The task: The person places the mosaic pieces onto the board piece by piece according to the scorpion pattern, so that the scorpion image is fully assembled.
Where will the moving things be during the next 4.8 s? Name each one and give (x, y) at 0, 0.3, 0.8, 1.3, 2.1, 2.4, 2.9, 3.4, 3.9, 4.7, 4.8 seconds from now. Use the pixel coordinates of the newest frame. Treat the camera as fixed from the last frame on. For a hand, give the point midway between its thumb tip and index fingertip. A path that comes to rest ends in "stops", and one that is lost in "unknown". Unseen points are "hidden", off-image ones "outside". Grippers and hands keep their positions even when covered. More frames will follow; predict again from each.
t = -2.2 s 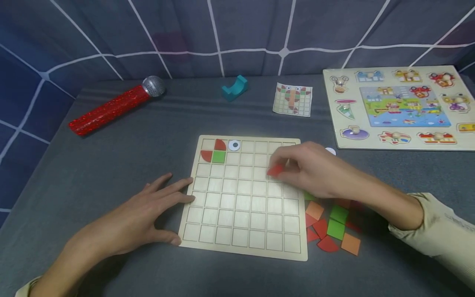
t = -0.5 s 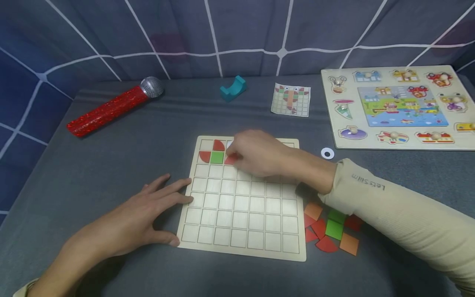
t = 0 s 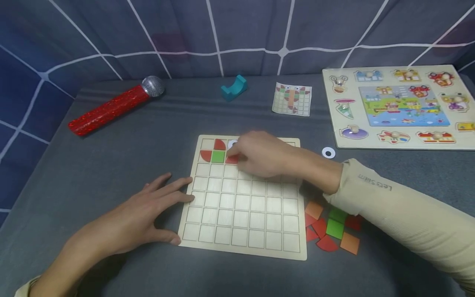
orange square tile: (315, 210) (315, 210) (315, 210) (315, 210) (315, 210) (315, 210) (315, 210) (315, 210) (315, 208) (318, 203) (315, 199)
right hand: (232, 159) (237, 160) (273, 187) (304, 201) (311, 212) (315, 206) (312, 204) (310, 214) (308, 210) (313, 207) (311, 204)

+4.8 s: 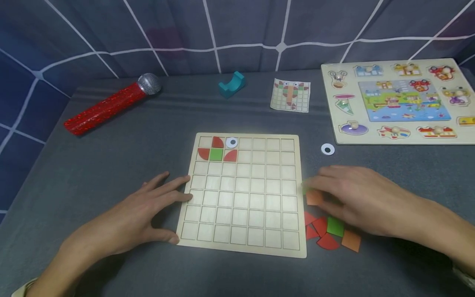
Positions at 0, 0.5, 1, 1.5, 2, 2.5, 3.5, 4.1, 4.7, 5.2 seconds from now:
orange square tile: (315, 196) (286, 175) (256, 158) (244, 155) stops
right hand: (310, 202) (282, 179) (254, 160) (241, 154) (242, 153) (242, 156) (246, 162) (303, 172) (331, 179) (333, 179)

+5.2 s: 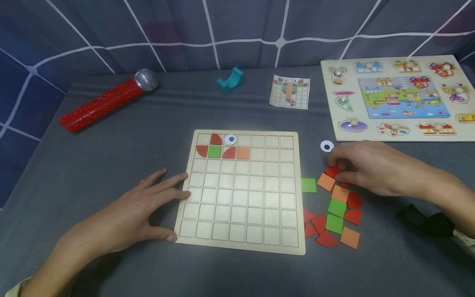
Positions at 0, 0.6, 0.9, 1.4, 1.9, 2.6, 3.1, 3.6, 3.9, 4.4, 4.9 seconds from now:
red quarter-circle tile: (334, 172) (326, 167) (313, 167) (291, 156) (273, 152) (260, 152) stops
right hand: (332, 177) (316, 173) (307, 171) (285, 164) (267, 150) (254, 153) (255, 154) (256, 157) (255, 160) (256, 161) (289, 165)

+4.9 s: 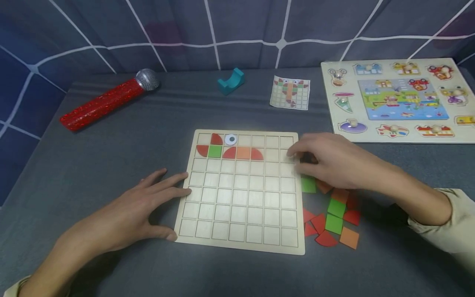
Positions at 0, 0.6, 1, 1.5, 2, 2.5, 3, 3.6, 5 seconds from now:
round white eye piece: (327, 147) (327, 147) (328, 157) (328, 160) (307, 148) (272, 137) (257, 138) stops
right hand: (290, 165) (326, 165) (321, 158) (321, 158) (304, 146) (268, 136) (253, 138) (252, 140) (284, 165)

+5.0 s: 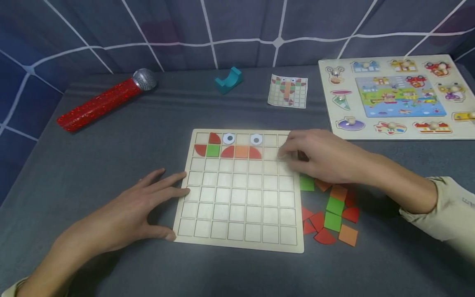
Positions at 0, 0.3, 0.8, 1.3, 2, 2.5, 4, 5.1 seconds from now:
green square tile: (307, 183) (307, 183) (307, 185) (308, 185) (290, 165) (269, 151) stops
right hand: (282, 164) (294, 187) (304, 192) (305, 191) (289, 169) (268, 153) (268, 157) (288, 197)

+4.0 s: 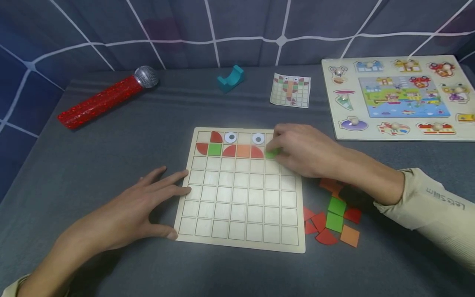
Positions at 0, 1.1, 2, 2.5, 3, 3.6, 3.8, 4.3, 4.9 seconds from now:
red quarter-circle tile: (319, 220) (319, 220) (320, 220) (318, 202) (316, 185) (306, 173) (297, 164) (277, 136) (273, 137)
right hand: (270, 156) (290, 197) (315, 230) (307, 208) (306, 192) (298, 178) (292, 165) (276, 136) (271, 140)

